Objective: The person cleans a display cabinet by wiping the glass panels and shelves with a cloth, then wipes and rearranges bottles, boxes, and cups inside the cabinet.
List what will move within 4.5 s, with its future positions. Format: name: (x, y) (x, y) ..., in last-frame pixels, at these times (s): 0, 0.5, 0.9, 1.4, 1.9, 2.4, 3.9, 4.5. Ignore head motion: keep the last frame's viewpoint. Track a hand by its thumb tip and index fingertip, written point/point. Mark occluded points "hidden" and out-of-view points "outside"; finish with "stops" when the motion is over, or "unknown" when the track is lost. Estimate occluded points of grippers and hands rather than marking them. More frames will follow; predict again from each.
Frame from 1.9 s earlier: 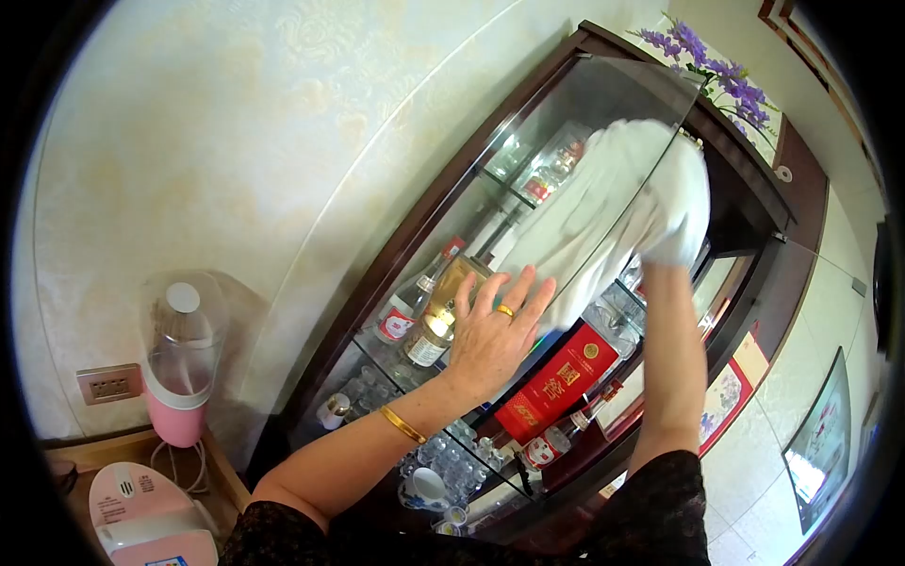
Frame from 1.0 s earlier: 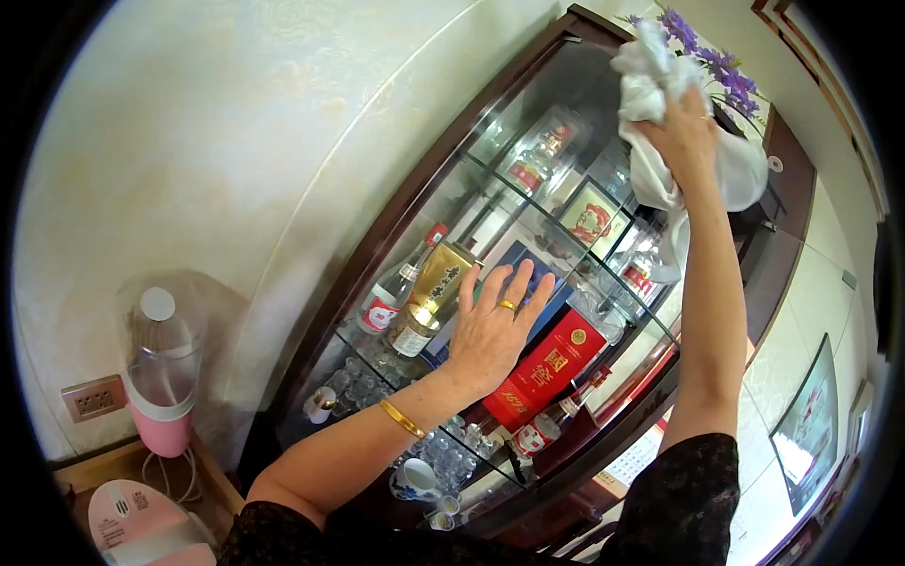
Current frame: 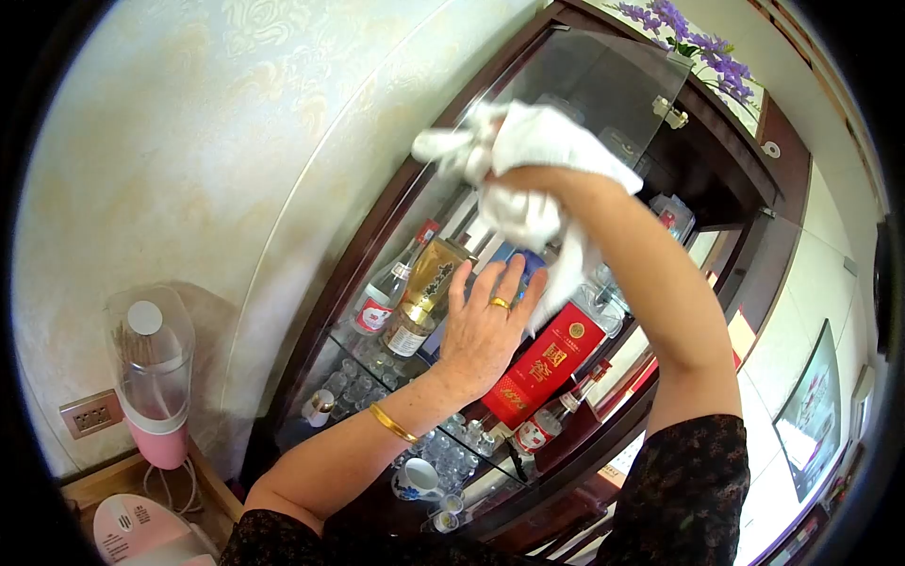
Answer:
white cloth: (530, 177) (526, 194) (646, 115) (573, 146) (527, 210) (630, 136) (615, 140) (508, 311)
left hand: (510, 321)/(540, 277) (509, 324)/(536, 282) (518, 324)/(541, 271) (522, 318)/(540, 280) (510, 319)/(528, 289) (500, 319)/(533, 267) (499, 318)/(533, 269) (491, 365)/(480, 308)
right hand: (500, 158)/(510, 147) (479, 187)/(478, 147) (619, 58)/(637, 54) (541, 114)/(562, 101) (500, 214)/(490, 172) (673, 89)/(668, 83) (658, 70)/(646, 70) (503, 302)/(507, 289)

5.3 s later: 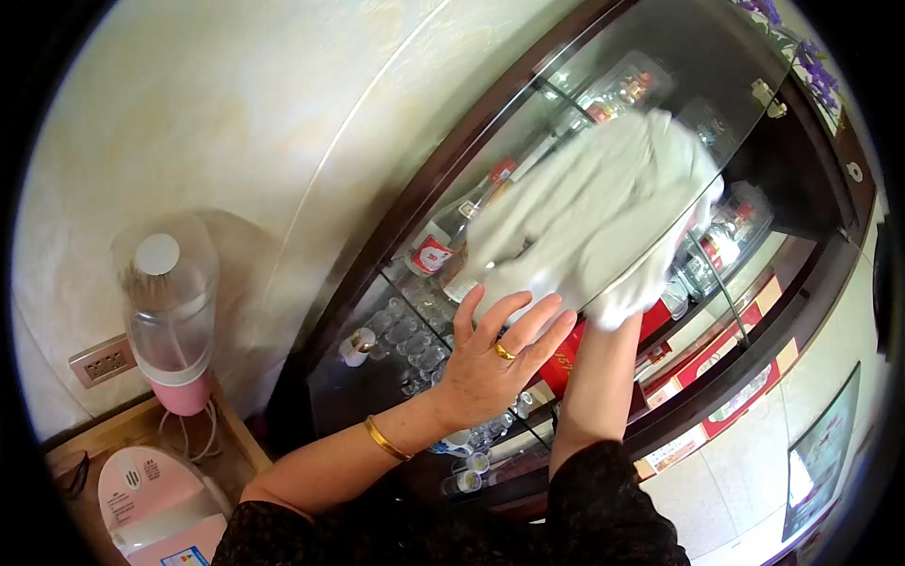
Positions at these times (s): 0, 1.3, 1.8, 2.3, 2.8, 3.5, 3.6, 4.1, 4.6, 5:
white cloth: (601, 212) (382, 344) (339, 397) (325, 440) (345, 430) (368, 497) (365, 501) (397, 431) (394, 307) (429, 163)
curved glass cabinet door: (495, 248) (444, 298) (414, 335) (417, 334) (430, 341) (432, 358) (427, 360) (435, 358) (435, 358) (459, 313)
left hand: (533, 349)/(565, 320) (535, 338)/(543, 309) (559, 340)/(561, 315) (565, 337)/(559, 315) (563, 342)/(555, 333) (552, 350)/(579, 326) (531, 349)/(561, 329) (358, 389)/(365, 381) (398, 278)/(397, 257) (446, 195)/(438, 165)
right hand: (678, 195)/(638, 161) (369, 340)/(373, 323) (350, 394)/(354, 387) (358, 428)/(360, 424) (381, 449)/(377, 444) (364, 453)/(373, 446) (360, 478)/(367, 467) (413, 434)/(415, 421) (469, 401)/(481, 379) (456, 395)/(459, 379)

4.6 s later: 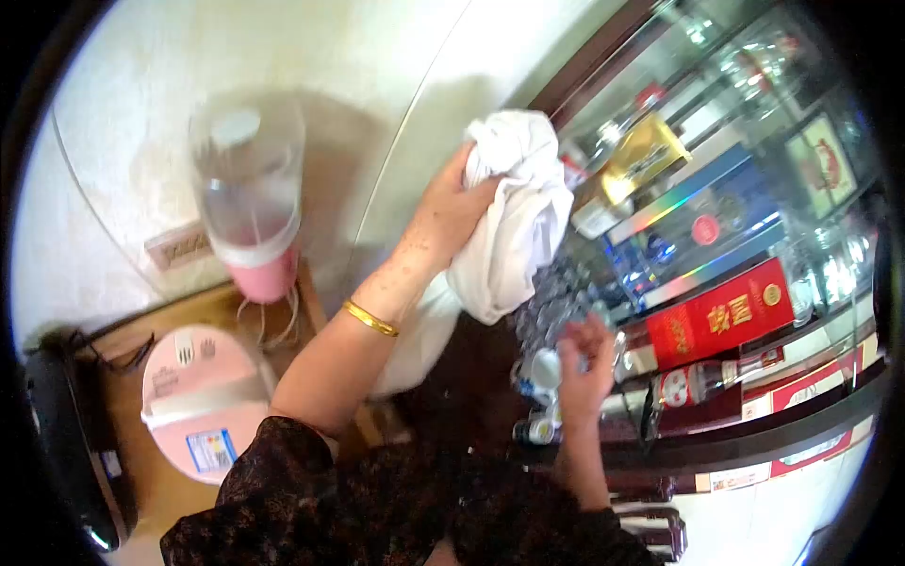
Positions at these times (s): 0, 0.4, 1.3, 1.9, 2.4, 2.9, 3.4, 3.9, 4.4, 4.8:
white cloth: (509, 212) (564, 70) (432, 187) (573, 312) (602, 295) (537, 223) (587, 333) (487, 364) (462, 324) (478, 352)
curved glass cabinet door: (594, 248) (581, 240) (521, 237) (417, 245) stops
left hand: (518, 178)/(522, 159) (583, 107)/(575, 74) (438, 214)/(420, 184) (558, 356)/(569, 328) (519, 323)/(533, 302) (511, 324)/(522, 315) (535, 341)/(536, 327) (495, 338)/(506, 342) (469, 360)/(477, 336) (473, 376)/(488, 362)
right hand: (569, 343)/(589, 322) (557, 333)/(565, 316) (488, 328)/(517, 305) (543, 376)/(602, 322) (585, 303)/(610, 283) (533, 216)/(543, 202) (599, 350)/(610, 323) (507, 403)/(528, 386) (507, 412)/(503, 408) (545, 384)/(525, 387)

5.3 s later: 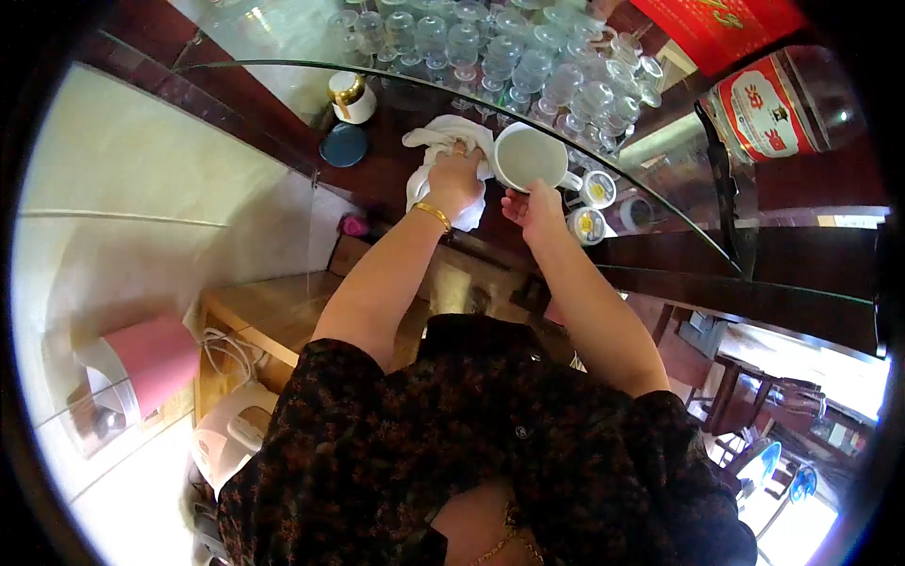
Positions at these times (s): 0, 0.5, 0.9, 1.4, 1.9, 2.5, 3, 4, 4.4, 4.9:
white cloth: (450, 163) (465, 216) (428, 188) (408, 192) (446, 254) (373, 288) (364, 323) hidden hidden hidden
white mug with blue flowers: (530, 157) (537, 153) (528, 157) (525, 148) (526, 141) (507, 163) hidden hidden hidden hidden
left hand: (476, 182)/(478, 152) (517, 219)/(518, 204) (440, 219)/(447, 189) (426, 221)/(429, 189) (455, 269)/(456, 242) (404, 310)/(388, 270) (352, 342)/(383, 335) (410, 336)/(404, 312) (403, 347)/(395, 324) (398, 352)/(390, 329)
right hand: (526, 183)/(516, 180) (535, 183)/(526, 182) (530, 178)/(519, 177) (526, 164)/(519, 167) (540, 143)/(522, 156) (444, 201)/(441, 217) (400, 234)/(406, 245) unknown

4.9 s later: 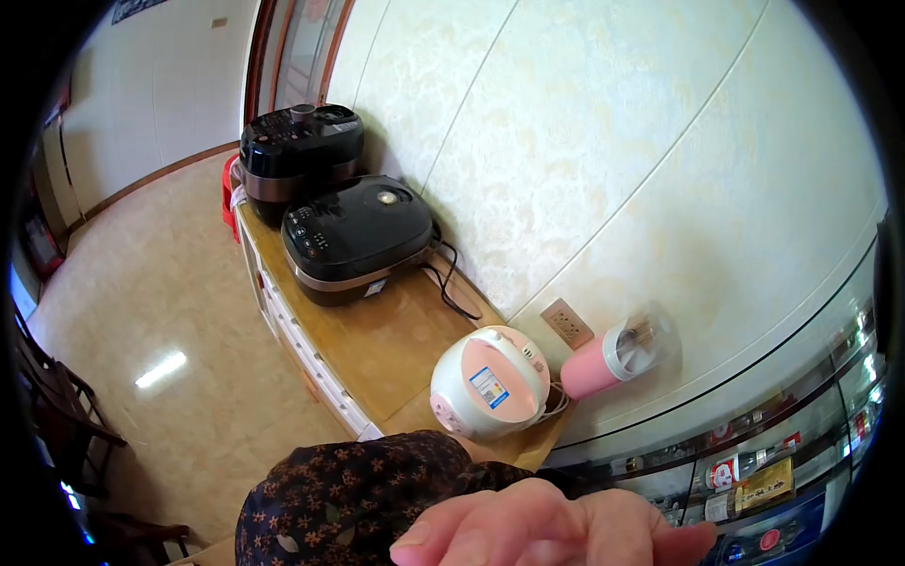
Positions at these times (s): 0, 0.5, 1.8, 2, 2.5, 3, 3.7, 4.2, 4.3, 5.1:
white cloth: hidden (543, 501) hidden hidden (522, 513) (513, 511) (523, 515) (502, 543) (494, 545) (553, 546)
left hand: (512, 522)/(520, 518) (505, 512)/(515, 507) (540, 536)/(553, 538) (525, 521)/(538, 524) (515, 515)/(524, 520) (509, 516)/(513, 518) (534, 515)/(532, 512) (500, 553)/(505, 543) (494, 552)/(497, 546) (543, 558)/(552, 559)
right hand: (665, 539)/outside outside (656, 344)/(644, 344) (720, 432)/(692, 439) (704, 508)/(679, 517) (650, 544)/(661, 528) outside outside stops

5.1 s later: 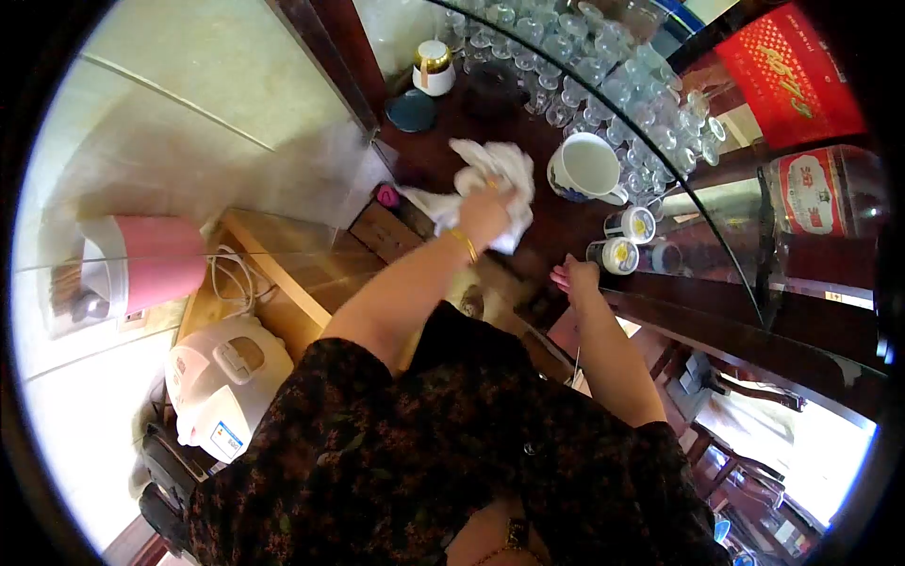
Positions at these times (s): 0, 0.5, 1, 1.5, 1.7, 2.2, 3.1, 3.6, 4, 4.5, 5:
white cloth: (485, 191) (489, 217) outside (660, 117) (659, 129) outside outside outside (702, 1) (723, 135) (684, 106)
small black comb-like tool: (764, 226) (764, 226) (764, 226) (764, 226) (764, 226) (778, 210) outside hidden hidden hidden hidden
left hand: (504, 213)/(511, 193) (471, 179)/(487, 160) unknown
right hand: (565, 254)/(564, 262) (564, 246)/(558, 253) (537, 280)/(534, 286) (531, 288)/(526, 291) (549, 289)/(557, 281) (755, 237)/(778, 194) outside unknown

